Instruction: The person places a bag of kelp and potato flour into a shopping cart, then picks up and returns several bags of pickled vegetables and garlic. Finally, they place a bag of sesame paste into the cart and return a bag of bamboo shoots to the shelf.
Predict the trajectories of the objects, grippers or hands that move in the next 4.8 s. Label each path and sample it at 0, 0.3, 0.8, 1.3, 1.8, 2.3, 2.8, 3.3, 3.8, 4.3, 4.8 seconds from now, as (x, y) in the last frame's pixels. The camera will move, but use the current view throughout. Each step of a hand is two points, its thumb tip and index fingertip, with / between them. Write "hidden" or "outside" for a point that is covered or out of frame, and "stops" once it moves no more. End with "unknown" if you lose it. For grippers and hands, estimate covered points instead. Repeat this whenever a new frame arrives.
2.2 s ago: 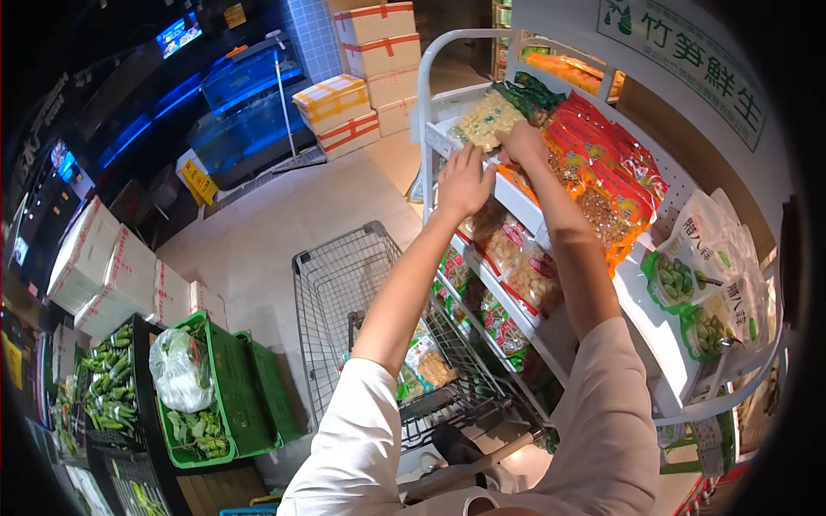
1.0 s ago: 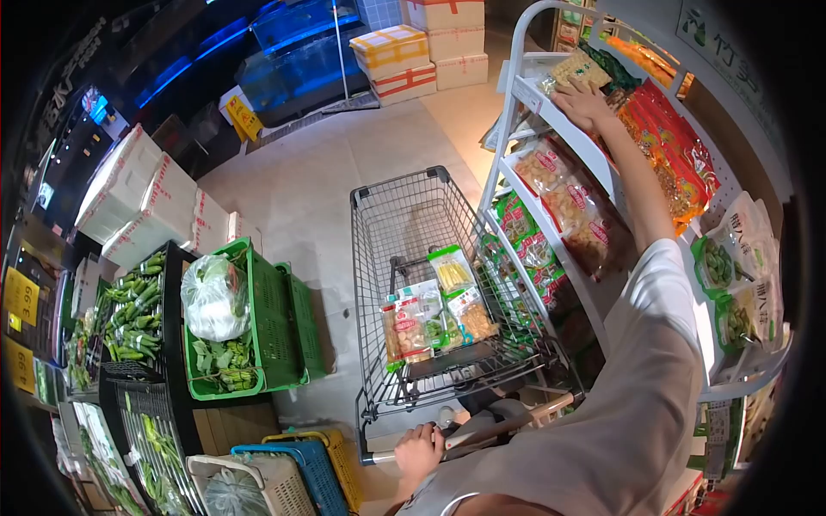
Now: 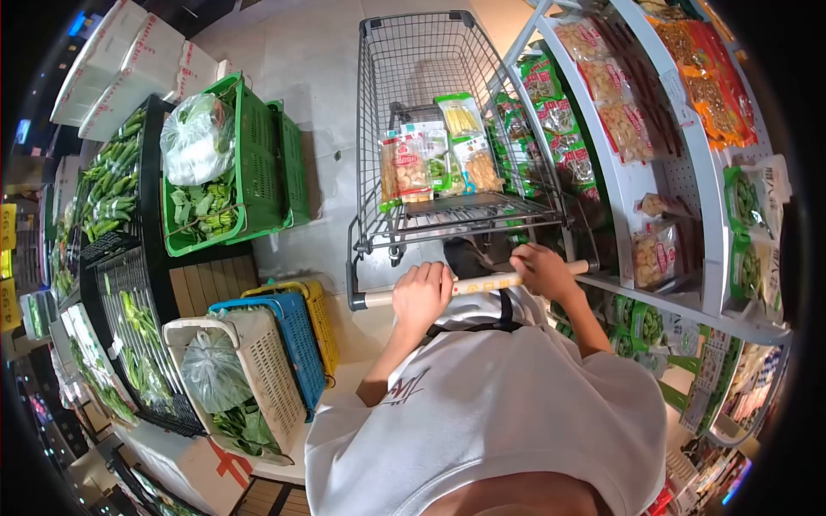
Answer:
metal shopping cart: (441, 148) (447, 157) (437, 167) (425, 136) stops
clear bag of pickled garlic with red label: (410, 168) (410, 168) (410, 168) (410, 168) (386, 165) (442, 119) (590, 101) (603, 87) (606, 79) stops
white and green Laba garlic bag: (435, 157) (435, 157) (435, 157) (435, 157) (435, 157) (435, 157) (435, 157) (435, 157) (435, 157) (410, 161) (414, 170)
left hand: (446, 269)/(439, 275) (444, 280)/(438, 283) (431, 279)/(419, 278) (415, 163)/(412, 160) (388, 181)/(377, 180) (423, 136)/(428, 138) (567, 97)/(568, 91) (593, 104)/(597, 89) (449, 116)/(449, 110) (405, 175)/(390, 167) (409, 169)/(400, 164)
right hand: (516, 260)/(517, 258) (517, 263)/(527, 272) (472, 232)/(472, 228) (420, 159)/(427, 159) (394, 172)/(398, 177) (451, 123)/(451, 130) (592, 127)/(587, 131) (605, 103)/(603, 104) (539, 100)/(539, 99) (431, 167)/(442, 163) (423, 165)/(426, 166)

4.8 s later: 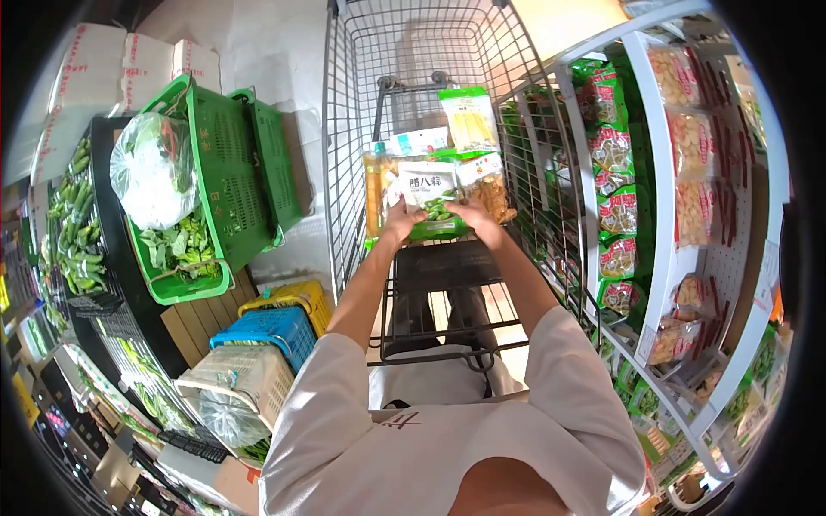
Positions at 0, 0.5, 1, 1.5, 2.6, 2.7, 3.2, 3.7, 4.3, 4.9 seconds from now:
metal shopping cart: (439, 168) (439, 168) (439, 168) (439, 168) (439, 168) (439, 168) (451, 214) (442, 225) (444, 192) (444, 192)
white and green Laba garlic bag: (430, 200) (511, 222) hidden (756, 410) (742, 411) stops
left hand: (428, 212)/(413, 197) (491, 260)/(482, 225) unknown
right hand: (443, 203)/(446, 198) (518, 253)/(524, 241) (739, 427)/(748, 422) (734, 436)/(739, 437) (668, 437)/(684, 436) (635, 423)/(646, 417) (541, 383)/(545, 383) (537, 377)/(540, 380) (459, 299)/(458, 297) (409, 225)/(410, 224)

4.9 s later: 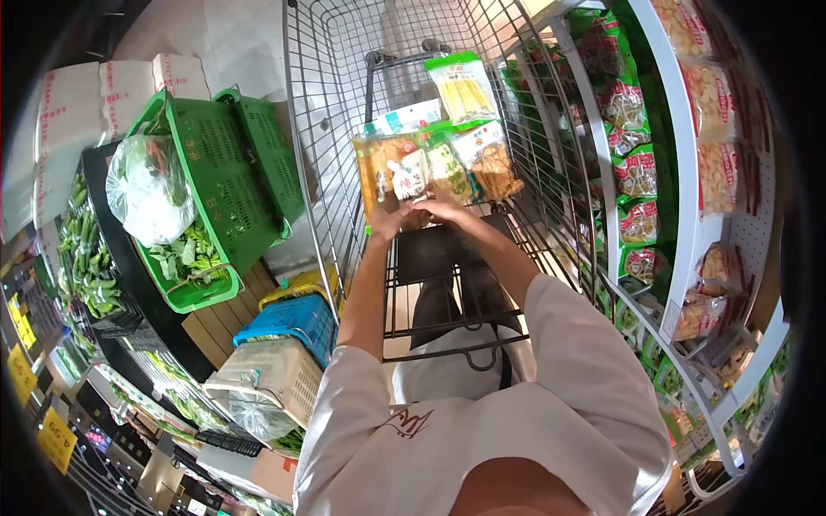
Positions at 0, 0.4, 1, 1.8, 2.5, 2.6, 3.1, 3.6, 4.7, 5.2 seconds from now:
metal shopping cart: (432, 168) (432, 168) (432, 168) (432, 168) (432, 168) (432, 168) outside outside outside outside
white sesame paste pouch: (410, 181) (404, 194) (449, 356) (489, 292) (527, 130) (520, 105) outside outside outside outside
left hand: (407, 204)/(396, 202) (406, 212)/(400, 209) (431, 364)/(425, 336) (451, 323)/(452, 305) (462, 195)/(452, 172) (453, 189)/(443, 176) (377, 79)/(369, 85) outside outside unknown
right hand: (412, 206)/(414, 204) (407, 206)/(409, 192) (453, 388)/(450, 357) (500, 306)/(499, 272) (544, 121)/(532, 110) (536, 92)/(523, 88) outside outside outside unknown

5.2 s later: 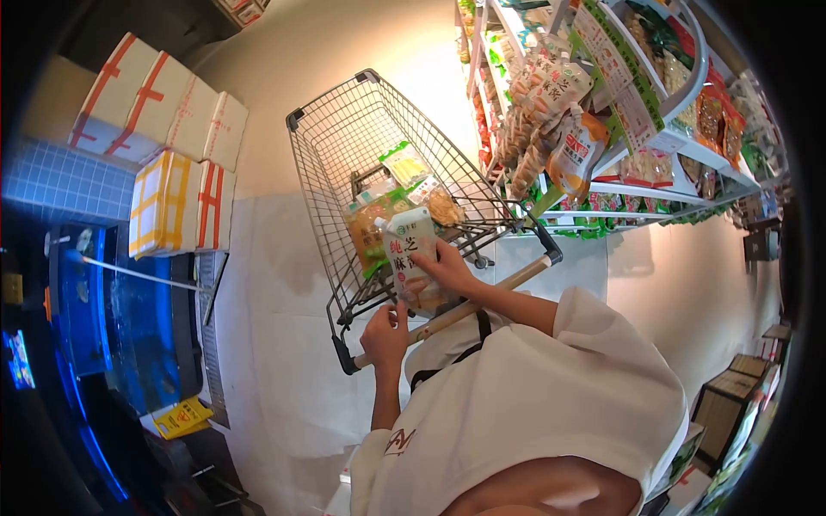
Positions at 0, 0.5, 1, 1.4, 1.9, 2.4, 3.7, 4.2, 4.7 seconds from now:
metal shopping cart: (398, 206) (389, 177) (396, 134) (407, 116) (408, 97) (416, 90) (468, 60) stops
white sesame paste pouch: (416, 259) (392, 228) (371, 190) (377, 166) (386, 141) (389, 125) (532, 65) (531, 70) (528, 74)
left hand: (402, 306)/(395, 314) (364, 265)/(360, 273) (343, 225)/(339, 230) (350, 196)/(345, 201) (359, 160)/(353, 166) (370, 146)/(363, 153) (526, 59)/(524, 58) (523, 61)/(522, 60) (522, 65)/(521, 65)
right hand: (414, 259)/(418, 247) (391, 223)/(398, 216) (369, 185)/(380, 180) (376, 159)/(387, 161) (384, 134)/(393, 137) (389, 121)/(397, 124) (540, 64)/(539, 68) (537, 69)/(536, 74) (532, 75)/(534, 81)

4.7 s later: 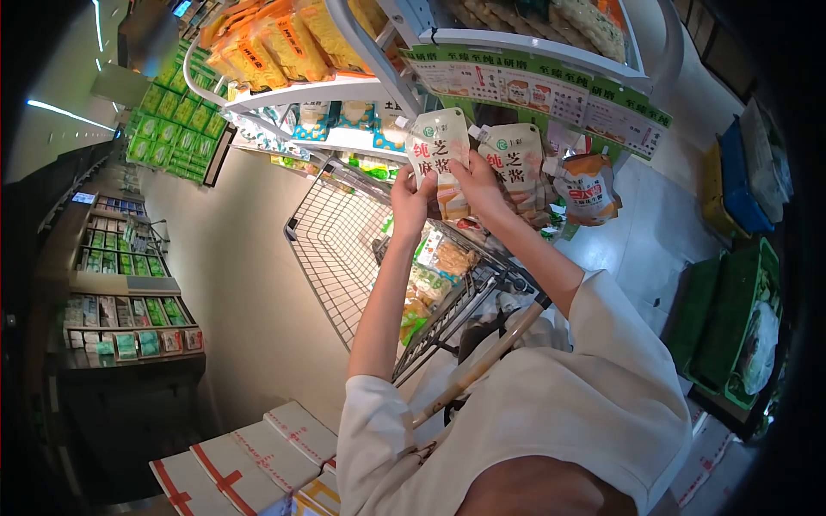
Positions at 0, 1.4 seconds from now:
metal shopping cart: (410, 277) (354, 302)
left hand: (433, 172)/(426, 166) (397, 401)/(399, 404)
right hand: (449, 161)/(452, 155) (480, 329)/(488, 328)

